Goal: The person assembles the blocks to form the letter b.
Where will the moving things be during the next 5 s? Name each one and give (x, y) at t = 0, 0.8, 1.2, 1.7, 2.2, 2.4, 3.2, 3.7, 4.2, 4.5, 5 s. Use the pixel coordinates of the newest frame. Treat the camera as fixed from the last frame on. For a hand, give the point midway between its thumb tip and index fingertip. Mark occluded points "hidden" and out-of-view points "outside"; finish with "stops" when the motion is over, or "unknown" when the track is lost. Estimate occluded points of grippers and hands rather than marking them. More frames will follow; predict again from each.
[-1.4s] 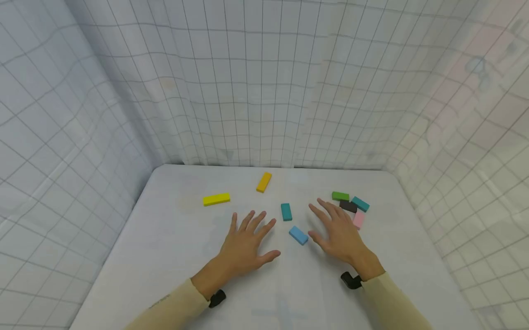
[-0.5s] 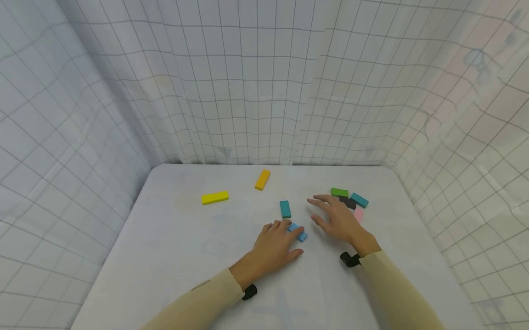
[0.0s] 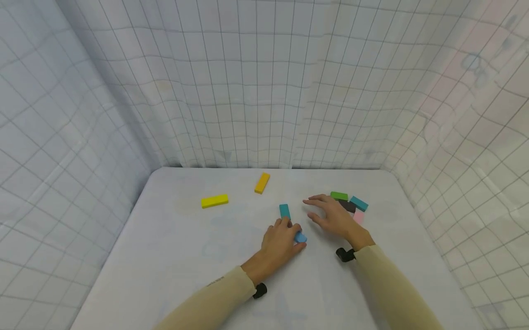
light blue block: (298, 236) (299, 238) (288, 242) (271, 253) stops
teal block: (284, 212) (284, 212) (284, 212) (284, 212) (285, 213) (285, 213) (284, 212) (284, 212) (283, 212) (280, 214) (276, 222)
left hand: (294, 239) (293, 239) (284, 244) (266, 254) (261, 258) stops
right hand: (297, 209) (290, 209) (283, 213) (278, 216) (278, 218) (278, 218) (278, 218) (278, 217) (276, 218) (274, 220) (269, 227)

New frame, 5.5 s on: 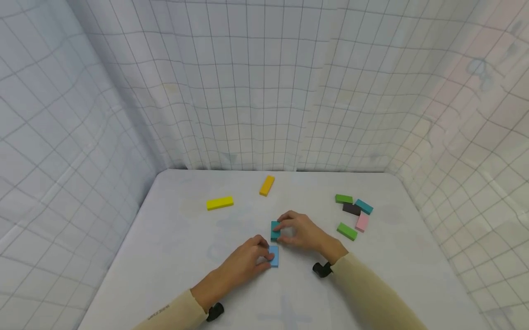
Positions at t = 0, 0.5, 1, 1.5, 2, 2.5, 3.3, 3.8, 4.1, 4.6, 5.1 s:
orange block: (267, 186) (267, 186) (267, 186) (267, 186) (267, 186) (267, 186) (267, 186) (267, 188) (268, 191) (271, 194) (273, 200)
right hand: (268, 235) (266, 239) (268, 241) (267, 241) (267, 237) (266, 210) (256, 189) (256, 193) (257, 195) (261, 198) (263, 203)

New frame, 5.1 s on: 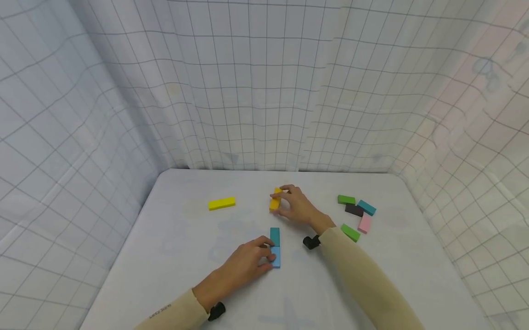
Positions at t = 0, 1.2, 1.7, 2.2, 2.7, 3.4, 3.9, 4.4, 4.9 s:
orange block: (275, 200) (276, 212) stops
left hand: (264, 263) (263, 263) (264, 263) (264, 263) (264, 263) (264, 264) (264, 263) (265, 263) (252, 239)
right hand: (265, 204) (265, 217) (264, 219) (264, 220) (263, 221) (267, 229) (267, 234) stops

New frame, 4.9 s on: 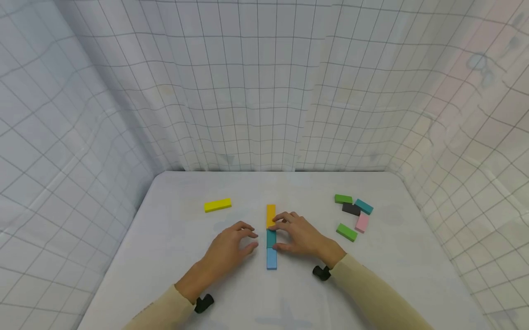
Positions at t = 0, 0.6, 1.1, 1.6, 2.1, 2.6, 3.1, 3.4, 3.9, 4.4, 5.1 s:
yellow block: (217, 205) (217, 205) (222, 204) (224, 202) (228, 199) (239, 192) (250, 190) (257, 190) (265, 190) (268, 192) (270, 195)
left hand: (248, 241) (216, 207) (220, 207) (221, 203) (225, 199) (236, 195) (247, 191) (252, 191) (260, 193) (262, 197) (262, 200)

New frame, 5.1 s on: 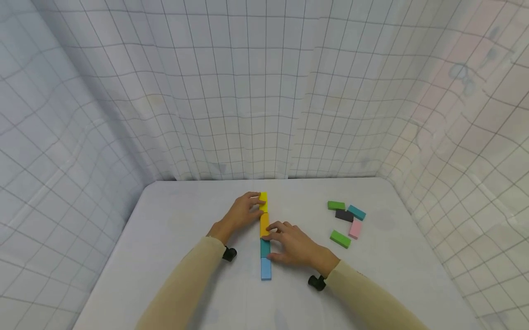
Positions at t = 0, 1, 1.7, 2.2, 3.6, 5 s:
left hand: (256, 208) (255, 219) (256, 223) (255, 224) (257, 228) (260, 235)
right hand: (256, 248) (257, 249) (257, 248) (256, 248) (312, 234) (325, 238)

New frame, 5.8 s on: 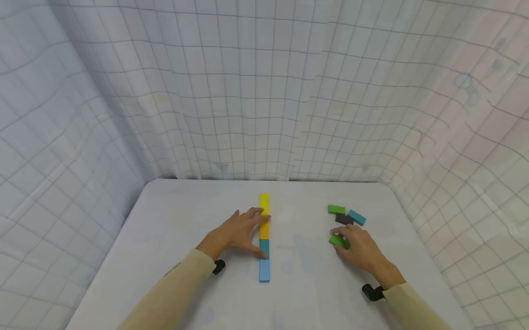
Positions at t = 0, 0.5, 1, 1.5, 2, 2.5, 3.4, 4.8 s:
green block: (340, 242) (321, 236) (301, 227) (290, 225) (281, 226) stops
right hand: (325, 239) (309, 235) (288, 227) (276, 227) (268, 228) (267, 228) (268, 228) (319, 206)

